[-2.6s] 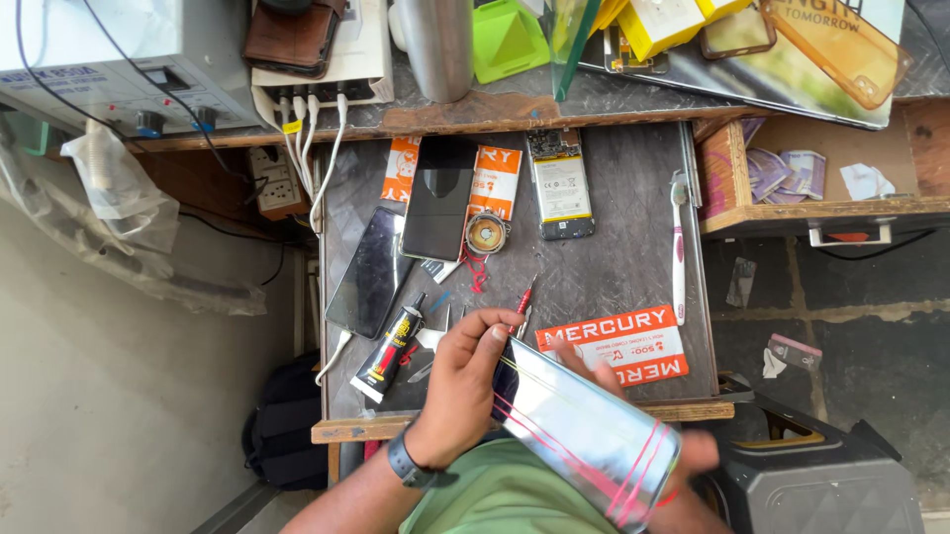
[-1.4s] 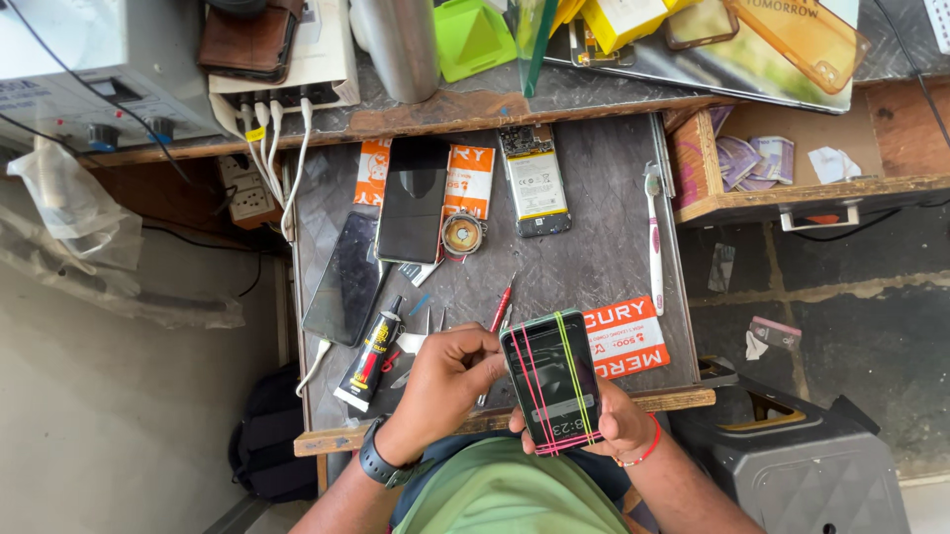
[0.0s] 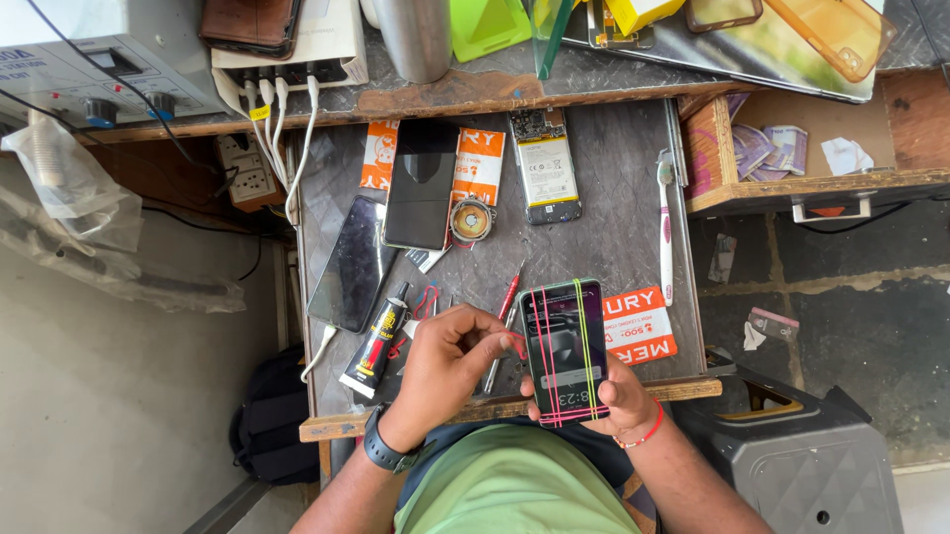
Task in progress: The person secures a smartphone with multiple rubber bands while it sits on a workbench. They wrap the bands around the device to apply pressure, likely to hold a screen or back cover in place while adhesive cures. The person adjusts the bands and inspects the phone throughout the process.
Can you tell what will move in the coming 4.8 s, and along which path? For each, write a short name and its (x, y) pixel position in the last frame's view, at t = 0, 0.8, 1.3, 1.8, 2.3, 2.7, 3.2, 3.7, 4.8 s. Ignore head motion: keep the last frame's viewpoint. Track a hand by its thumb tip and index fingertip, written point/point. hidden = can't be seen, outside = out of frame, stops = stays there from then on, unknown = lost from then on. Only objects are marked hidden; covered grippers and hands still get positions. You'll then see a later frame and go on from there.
smartphone with mint-green edges: (566, 353) (555, 359) (528, 372) (678, 310) (558, 376) (541, 364) (564, 312) (572, 310) (576, 308)
pink rubber band: (517, 349) (482, 342) (480, 325) (518, 303) (530, 344) (537, 369) (566, 322) stops
left hand: (504, 338)/(503, 337) (408, 330)/(431, 326) (505, 377)/(509, 295) (433, 321)/(454, 237) (540, 368)/(537, 351) (519, 349)/(515, 307) (560, 400)/(514, 315) (563, 405)/(513, 320) (553, 374)/(517, 317)
right hand: (610, 386)/(535, 347) (580, 417)/(536, 364) (539, 441)/(519, 398) (626, 392)/(604, 307) (538, 443)/(531, 354) (557, 353)/(511, 340) (617, 328)/(542, 320) (619, 303)/(535, 300) (622, 311)/(560, 292)

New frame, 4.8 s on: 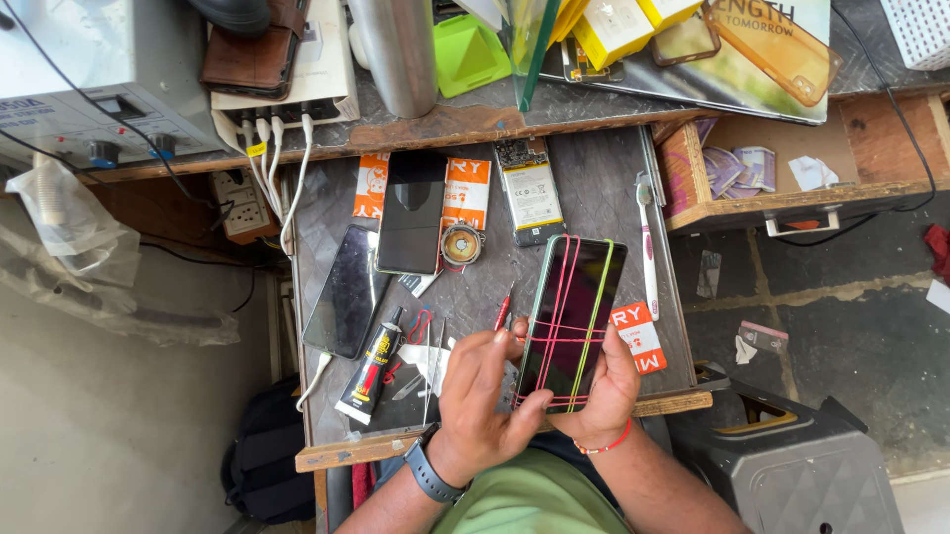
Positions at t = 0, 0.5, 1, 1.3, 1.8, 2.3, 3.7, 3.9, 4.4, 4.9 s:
smartphone with mint-green edges: (570, 323) (567, 332) (568, 332) (570, 332) (577, 331) (569, 343) (571, 340) (575, 333) stops
pink rubber band: (566, 334) (566, 341) (566, 342) (567, 343) (570, 349) (560, 359) (569, 353) (572, 347) stops
left hand: (551, 388)/(515, 333) (554, 401)/(520, 325) (555, 397)/(525, 334) (552, 389)/(526, 331) (560, 398)/(525, 359) (532, 397)/(515, 357) (554, 427)/(533, 358) (561, 422)/(529, 329) (557, 429)/(533, 342) (560, 424)/(528, 332)
right hand: (614, 326)/(554, 310) (611, 330)/(561, 310) (615, 333)/(562, 308) (614, 335)/(568, 308) (622, 335)/(561, 306) (612, 358)/(540, 319) (601, 328)/(554, 326) (610, 327)/(557, 307) stops

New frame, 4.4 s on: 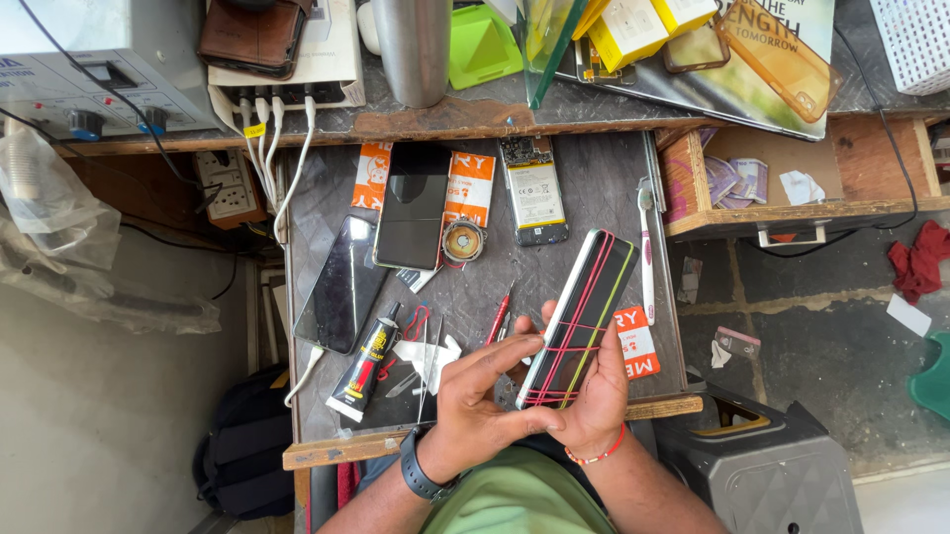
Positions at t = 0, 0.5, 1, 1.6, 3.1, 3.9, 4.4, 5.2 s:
smartphone with mint-green edges: (579, 322) (577, 326) (578, 332) (560, 348) (543, 381) (545, 382) (565, 385) (572, 358)
pink rubber band: (573, 338) (571, 339) (575, 346) (558, 359) (545, 381) (545, 385) (565, 387) (577, 362)
left hand: (557, 429)/(535, 341) (561, 425)/(532, 331) (561, 424)/(537, 337) (529, 395)/(515, 309) (508, 387)/(505, 292) (510, 379)/(506, 298) (525, 374)/(529, 296) (559, 366)/(556, 351)
right hand: (615, 325)/(567, 306) (616, 328)/(565, 307) (612, 326)/(559, 317) (606, 338)/(539, 328) (578, 356)/(514, 375) (589, 364)/(510, 373) (620, 365)/(529, 376) (625, 360)/(547, 358)

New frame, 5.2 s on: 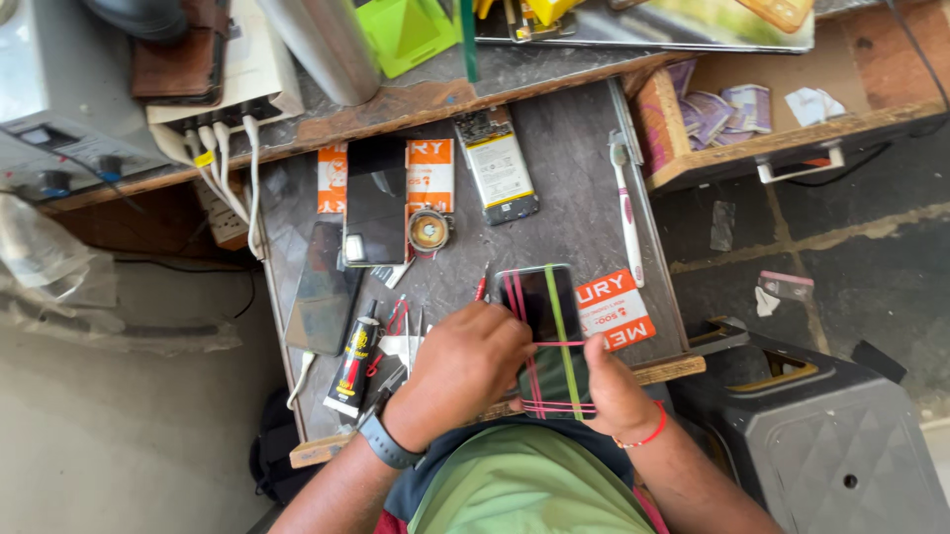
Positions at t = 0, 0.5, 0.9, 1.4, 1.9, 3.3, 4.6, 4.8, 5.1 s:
smartphone with mint-green edges: (545, 341) (602, 338) (587, 359) (541, 366) (526, 381) (567, 355) (518, 384) (520, 378) (526, 388)
pink rubber band: (555, 344) (602, 339) (578, 366) (529, 374) (511, 397) (546, 369) (507, 373) (509, 384) (511, 400)
pink rubber band: hidden hidden (450, 283) (506, 357) (490, 370) (450, 359) hidden hidden (492, 343)
left hand: (526, 353)/(521, 337) (421, 275)/(418, 267) (447, 282)/(435, 284) (496, 368)/(498, 365) (484, 345)/(490, 343) (339, 349)/(385, 346) (496, 386)/(510, 364) (510, 369)/(510, 349) (492, 343)/(505, 324)
right hand: (603, 338)/(527, 342) (617, 347)/(590, 324) (592, 360)/(568, 328) (546, 373)/(523, 349) (530, 394)/(506, 360) (568, 354)/(556, 333) (513, 405)/(538, 391) (515, 397)/(527, 376) (515, 390)/(501, 374)

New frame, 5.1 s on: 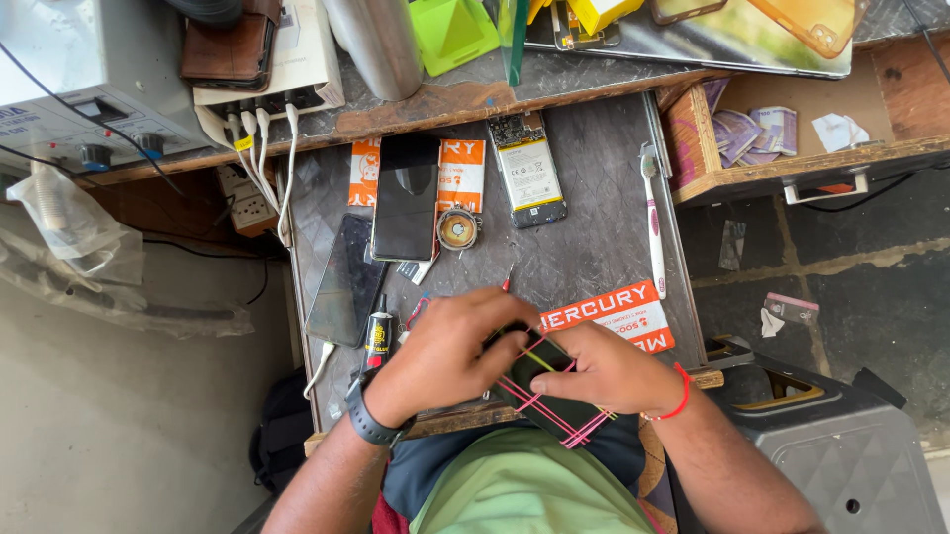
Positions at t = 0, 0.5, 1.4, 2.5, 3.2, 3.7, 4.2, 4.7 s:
smartphone with mint-green edges: (549, 387) (555, 381) (555, 389) (548, 384) (511, 296) (462, 227) (478, 222) (471, 213)
pink rubber band: (531, 399) (547, 397) (548, 405) (537, 398) (517, 298) (466, 235) (481, 232) (482, 224)
pink rubber band: (517, 340) (535, 341) (539, 349) (531, 342) (442, 257) (457, 166) (476, 159) (465, 146)
left hand: (520, 339)/(533, 322) (503, 372)/(504, 328) (510, 394)/(533, 318) (494, 357)/(509, 321) (455, 290)/(433, 218) (442, 191)/(421, 133) (447, 199)/(424, 113) (460, 207)/(434, 142)
right hand: (537, 388)/(522, 372) (560, 374)/(530, 356) (558, 380)/(530, 362) (550, 379)/(524, 362) (657, 282)/(528, 278) (516, 210)/(452, 223) (529, 209)/(466, 215) (507, 246)/(474, 184)

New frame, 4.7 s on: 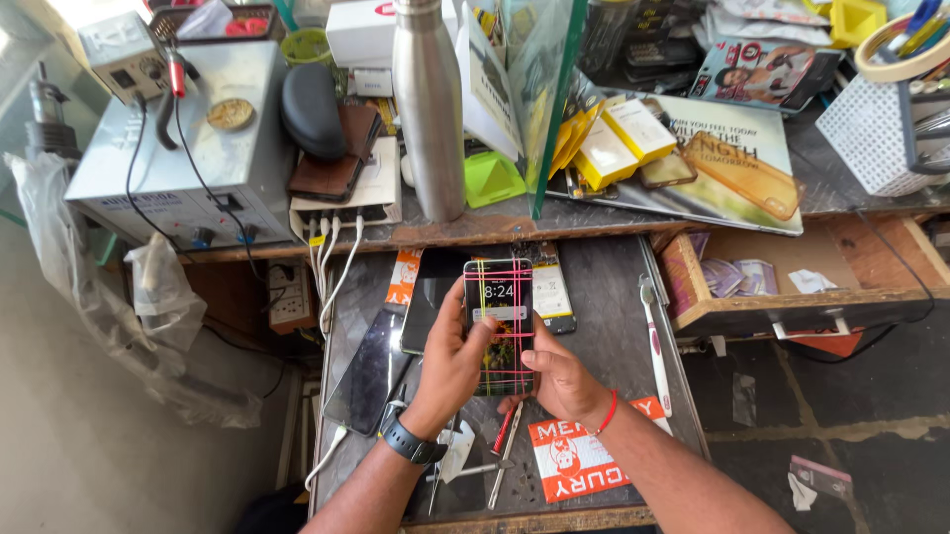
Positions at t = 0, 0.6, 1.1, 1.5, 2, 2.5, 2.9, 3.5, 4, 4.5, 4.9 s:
smartphone with mint-green edges: (499, 326) (508, 326) (505, 327) (513, 324) (516, 324) (517, 327) (505, 325) (507, 327) (509, 327) (511, 329) (521, 336)
pink rubber band: (508, 335) (514, 336) (509, 337) (514, 335) (515, 336) (517, 340) (507, 337) (508, 343) (509, 344) (511, 346) (518, 354)
pink rubber band: (499, 274) (508, 280) (504, 276) (516, 273) (521, 273) (521, 277) (506, 274) (510, 280) (511, 280) (513, 284) (526, 298)
left hand: (491, 319)/(475, 271) (491, 333)/(487, 283) (486, 336)/(479, 284) (492, 353)/(485, 284) (489, 356)/(485, 284) (483, 356)/(489, 288) (471, 349)/(477, 289) (471, 355)/(477, 288) (471, 352)/(478, 290) (473, 353)/(480, 292) (484, 364)/(491, 301)
right hand: (528, 353)/(502, 305) (509, 344)/(499, 325) (524, 365)/(511, 308) (521, 361)/(513, 311) (526, 365)/(516, 311) (522, 373)/(519, 320) (518, 385)/(519, 314) (505, 398)/(521, 318) (513, 393)/(517, 319) (521, 389)/(515, 323) (531, 354)/(515, 344)

